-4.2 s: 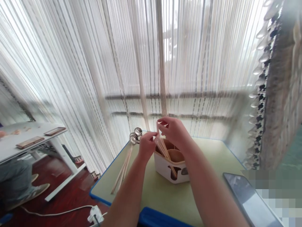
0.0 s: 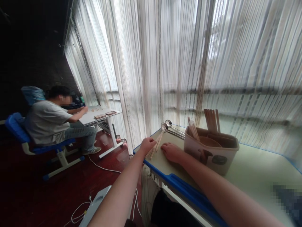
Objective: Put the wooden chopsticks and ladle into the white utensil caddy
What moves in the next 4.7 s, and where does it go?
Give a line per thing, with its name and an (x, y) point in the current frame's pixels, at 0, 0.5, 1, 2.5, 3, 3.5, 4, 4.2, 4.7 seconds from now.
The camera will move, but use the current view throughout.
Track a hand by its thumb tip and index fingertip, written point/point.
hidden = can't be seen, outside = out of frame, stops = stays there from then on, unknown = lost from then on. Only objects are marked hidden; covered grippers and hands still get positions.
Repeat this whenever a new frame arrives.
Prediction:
light wooden chopstick: (156, 145) (152, 136) (166, 117) (190, 120) (189, 122) (195, 125) stops
left hand: (155, 142)/(155, 144) (154, 139)/(154, 138) (166, 118)/(166, 118) (188, 123)/(187, 122) (189, 124)/(188, 125) (190, 128)/(190, 130) (191, 128)/(190, 128) (192, 128)/(190, 126) (192, 128)/(189, 125)
right hand: (163, 150)/(162, 150) (155, 150)/(157, 151) (169, 133)/(169, 133) (195, 115)/(190, 113) (191, 114)/(188, 120) (191, 116)/(189, 118) (190, 115)/(188, 116) (190, 116)/(188, 116) (192, 112)/(188, 119)

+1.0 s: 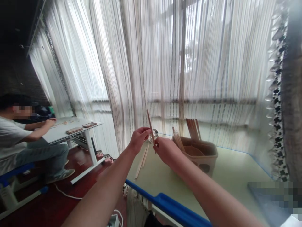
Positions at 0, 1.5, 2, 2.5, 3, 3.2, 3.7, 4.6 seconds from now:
light wooden chopstick: (151, 129) (174, 130) (173, 132) (179, 135) (180, 137) (179, 136) (178, 137) (181, 140)
left hand: (151, 131)/(151, 130) (173, 133)/(171, 132) (174, 134)/(173, 134) (175, 138)/(175, 140) (176, 138)/(175, 138) (177, 138)/(175, 136) (176, 138)/(174, 135) (175, 136)/(175, 135)
right hand: (155, 146)/(155, 146) (178, 125)/(174, 123) (175, 124)/(172, 130) (175, 126)/(173, 129) (174, 125)/(172, 126) (174, 126)/(172, 126) (175, 123)/(172, 129) (180, 120)/(177, 133)

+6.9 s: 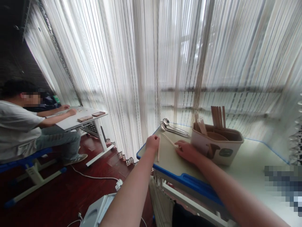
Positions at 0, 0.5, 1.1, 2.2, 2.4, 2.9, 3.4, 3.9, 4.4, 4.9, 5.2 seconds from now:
light wooden chopstick: (170, 141) (172, 146) (166, 142) (199, 99) (198, 104) (193, 113) (196, 122) (197, 123) (197, 122) (197, 122) hidden
left hand: (159, 138)/(159, 140) (160, 139)/(160, 140) (158, 133)/(157, 135) (201, 88)/(198, 91) (200, 91)/(196, 94) (196, 101)/(193, 104) (197, 116)/(194, 111) (202, 115)/(198, 115) (202, 115)/(200, 115) (201, 115)/(199, 114) (202, 112)/(197, 109)
right hand: (178, 150)/(175, 146) (183, 153)/(182, 152) (175, 149)/(173, 150) (213, 123)/(208, 118) (207, 124)/(203, 121) (206, 122)/(203, 124) (208, 122)/(206, 124) stops

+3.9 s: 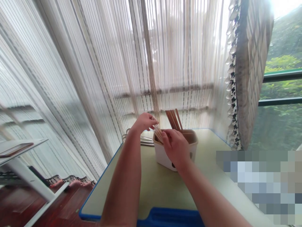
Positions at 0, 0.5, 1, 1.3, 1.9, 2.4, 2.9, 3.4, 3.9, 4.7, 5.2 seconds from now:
light wooden chopstick: (117, 184) (117, 184) (117, 184) (117, 184) (117, 184) (117, 184) (113, 185) (117, 167) (124, 146) (145, 114) (139, 129)
left hand: (159, 123)/(156, 122) (159, 123)/(158, 121) (158, 123)/(157, 121) (159, 118)/(154, 115) (124, 138)/(122, 136) (118, 169)/(115, 170) (117, 171)/(117, 172) (116, 165)/(118, 165) (123, 143)/(121, 143) (145, 115)/(140, 110) (139, 130)/(135, 127)
right hand: (164, 133)/(163, 134) (164, 134)/(163, 134) (164, 134)/(163, 134) (164, 135)/(164, 133) (152, 163)/(146, 152) (137, 183)/(134, 178) (137, 180)/(136, 177) (127, 191)/(127, 187) (138, 168)/(137, 169) (161, 142)/(160, 140) (155, 150)/(155, 151)

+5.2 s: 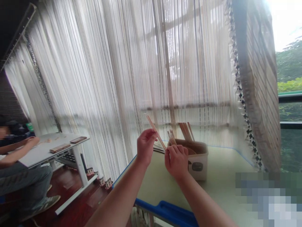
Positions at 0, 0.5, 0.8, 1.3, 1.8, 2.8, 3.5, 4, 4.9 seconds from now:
light wooden chopstick: (157, 133) (155, 131) (152, 111) (164, 128) (171, 136) (172, 141) hidden hidden hidden
slotted metal ladle: (158, 151) (158, 151) (158, 151) (158, 151) (158, 151) (158, 151) (158, 151) (151, 150) (146, 150)
left hand: (157, 133)/(155, 131) (157, 133)/(156, 132) (156, 113)/(154, 114) (166, 130)/(165, 130) (171, 140)/(170, 139) (169, 139)/(168, 139) (147, 148)/(148, 144) (148, 148)/(145, 149) (138, 146)/(138, 145)
right hand: (167, 151)/(167, 152) (169, 151)/(168, 151) (178, 146)/(179, 140) (176, 149)/(176, 144) (180, 146)/(179, 143) (176, 148)/(174, 145) (155, 167)/(155, 168) (156, 168)/(154, 164) (157, 164)/(157, 155)

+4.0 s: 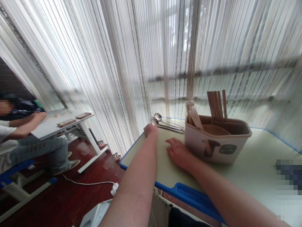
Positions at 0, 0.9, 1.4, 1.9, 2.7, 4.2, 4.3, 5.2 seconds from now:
slotted metal ladle: (163, 127) (157, 126) (159, 114) (167, 115) hidden hidden outside outside
left hand: (156, 124)/(154, 126) (146, 121)/(145, 121) (150, 111)/(151, 110) (166, 111)/(166, 108) outside (270, 100)/(268, 97) (260, 110)/(261, 106) (261, 123)/(263, 124)
right hand: (169, 146)/(166, 141) (171, 142)/(170, 133) (173, 137)/(173, 136) unknown

